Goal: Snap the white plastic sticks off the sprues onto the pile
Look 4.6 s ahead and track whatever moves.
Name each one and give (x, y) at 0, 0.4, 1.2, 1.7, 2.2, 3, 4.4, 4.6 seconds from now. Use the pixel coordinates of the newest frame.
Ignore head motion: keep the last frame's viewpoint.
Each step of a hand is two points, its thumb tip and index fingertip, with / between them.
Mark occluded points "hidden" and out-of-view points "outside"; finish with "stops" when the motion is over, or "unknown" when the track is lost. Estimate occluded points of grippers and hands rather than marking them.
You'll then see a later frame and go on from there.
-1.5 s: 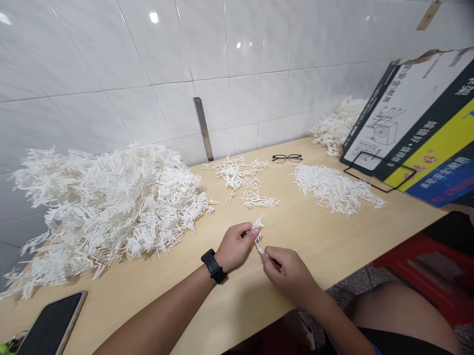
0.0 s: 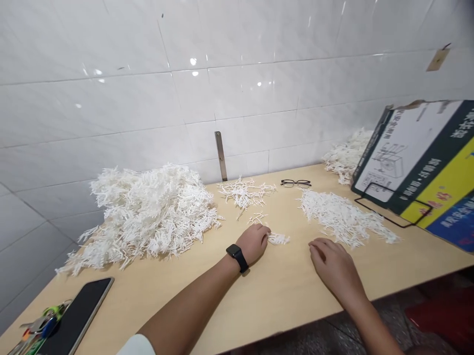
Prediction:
white plastic sprue with sticks: (277, 239) (273, 231) (279, 262) (306, 250) (280, 247) (288, 290) (279, 274) (280, 273)
left hand: (267, 235)/(271, 236) (273, 227)/(270, 225) (286, 257)/(286, 259) (282, 254)/(284, 246) (272, 227)/(270, 230) (295, 262)/(291, 265) (280, 256)/(286, 255) (278, 254)/(285, 255)
right hand: (313, 248)/(310, 247) (310, 244)/(305, 242) (289, 264)/(287, 253) (314, 254)/(324, 258) (282, 270)/(284, 275) (290, 262)/(300, 278) (285, 280)/(293, 298) (285, 292)/(299, 313)

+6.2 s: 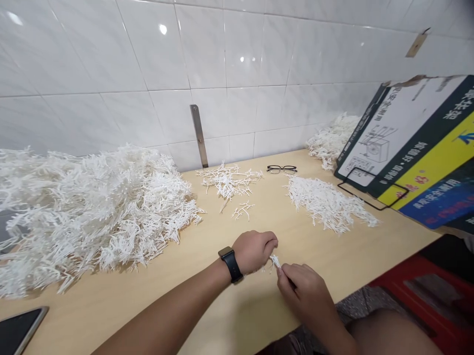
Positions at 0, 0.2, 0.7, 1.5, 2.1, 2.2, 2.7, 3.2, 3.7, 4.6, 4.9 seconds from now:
white plastic sprue with sticks: (273, 261) (273, 258) (258, 257) (257, 256) (258, 258) (258, 258) (258, 261) (259, 265) (253, 253) (254, 264) (257, 268)
left hand: (275, 244)/(276, 251) (271, 236)/(275, 244) (269, 232)/(274, 239) (271, 233)/(274, 237) (276, 234)/(274, 238) (274, 232)/(272, 236) (273, 235)/(275, 239) (272, 240)/(276, 248) (266, 223)/(266, 232) (268, 231)/(274, 238) (271, 235)/(276, 243)
right hand: (281, 270)/(288, 289) (283, 272)/(293, 294) (309, 248)/(325, 228) (286, 276)/(300, 293) (298, 255)/(302, 232) (310, 262)/(303, 254) (270, 259)/(268, 261) (268, 265)/(282, 275) (298, 245)/(306, 228) (263, 275)/(274, 295) (270, 280)/(280, 302)

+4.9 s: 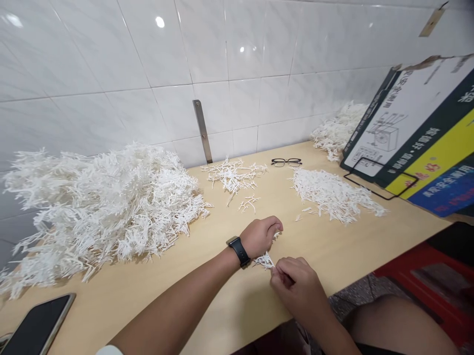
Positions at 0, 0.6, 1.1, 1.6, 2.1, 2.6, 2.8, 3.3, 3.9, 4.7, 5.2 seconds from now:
white plastic sprue with sticks: (265, 257) (263, 248) (260, 247) (260, 241) (259, 242) (256, 243) (256, 242) (258, 244) (264, 251) (261, 243) (261, 242)
left hand: (277, 226)/(283, 234) (269, 217)/(274, 222) (269, 216)/(273, 222) (262, 214)/(267, 220) (264, 213)/(268, 218) (276, 215)/(273, 222) (275, 215)/(272, 222) (275, 216)/(273, 223) (277, 221)/(279, 228) (264, 212)/(269, 216) (267, 213)/(270, 217)
right hand: (278, 268)/(288, 287) (290, 243)/(291, 249) (268, 253)/(278, 267) (267, 297)/(277, 309) (279, 245)/(278, 241) (250, 250)/(259, 261) (249, 248)/(256, 259) (252, 250)/(263, 268) (263, 267)/(275, 290) (279, 271)/(292, 298) (278, 253)/(276, 255)

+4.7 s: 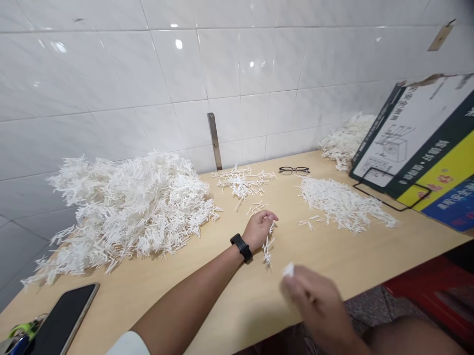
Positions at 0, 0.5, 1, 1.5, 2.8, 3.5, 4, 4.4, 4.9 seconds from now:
white plastic sprue with sticks: (268, 247) (268, 246) (265, 246) (270, 240) (262, 228) (267, 232) (253, 213) hidden hidden
left hand: (272, 216)/(276, 221) (274, 217)/(277, 222) (273, 216)/(276, 221) (268, 213)/(272, 217) (260, 208)/(264, 213) (263, 211)/(268, 216) (241, 198)/(246, 200) (228, 166)/(229, 168) (219, 250)/(223, 236)
right hand: (286, 271)/(297, 297) (284, 256)/(282, 259) (266, 266)/(275, 287) (270, 288)/(274, 312) (307, 234)/(309, 250) (311, 209)/(308, 205) (266, 187)/(262, 190) (265, 190)/(261, 195) (255, 202)/(249, 201)

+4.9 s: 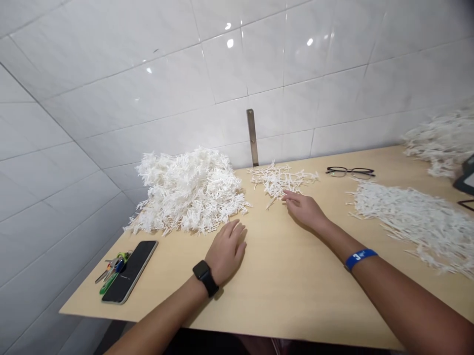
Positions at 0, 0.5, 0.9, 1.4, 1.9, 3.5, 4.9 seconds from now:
tangled bunch of white plastic sprues with sticks: hidden (213, 206) (211, 182) (214, 123) (253, 131) (254, 217) (276, 217)
left hand: (242, 242)/(248, 231) (218, 193)/(217, 197) (203, 150)/(204, 153) (189, 62)/(189, 71) (249, 98)/(251, 103) (267, 219)/(268, 222) (283, 221)/(286, 210)
right hand: (288, 204)/(281, 202) (287, 205)/(280, 205) (285, 207)/(281, 212) (284, 208)/(281, 213) (295, 197)/(289, 200) (291, 194)/(292, 204) (291, 219)/(276, 213)

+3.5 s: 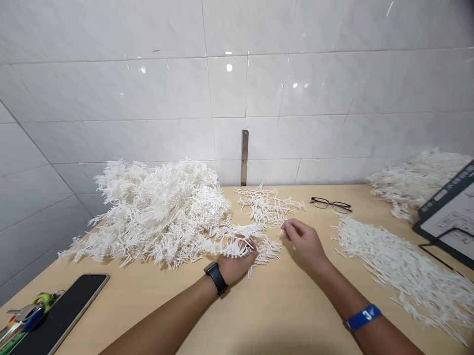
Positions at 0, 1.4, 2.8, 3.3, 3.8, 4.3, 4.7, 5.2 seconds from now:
tangled bunch of white plastic sprues with sticks: (241, 246) (265, 247) (266, 260) (269, 266) (270, 265) (264, 268) (281, 206) hidden
left hand: (256, 250)/(256, 252) (273, 254)/(276, 239) (271, 251)/(275, 256) (274, 256)/(274, 263) (270, 259)/(274, 262) (264, 258)/(270, 264) (261, 171)/(268, 183) unknown
right hand: (283, 224)/(283, 235) (280, 250)/(264, 242) (272, 258)/(281, 264) (279, 263)/(283, 269) (280, 263)/(283, 268) (279, 261)/(280, 267) (276, 160)/(283, 181) unknown

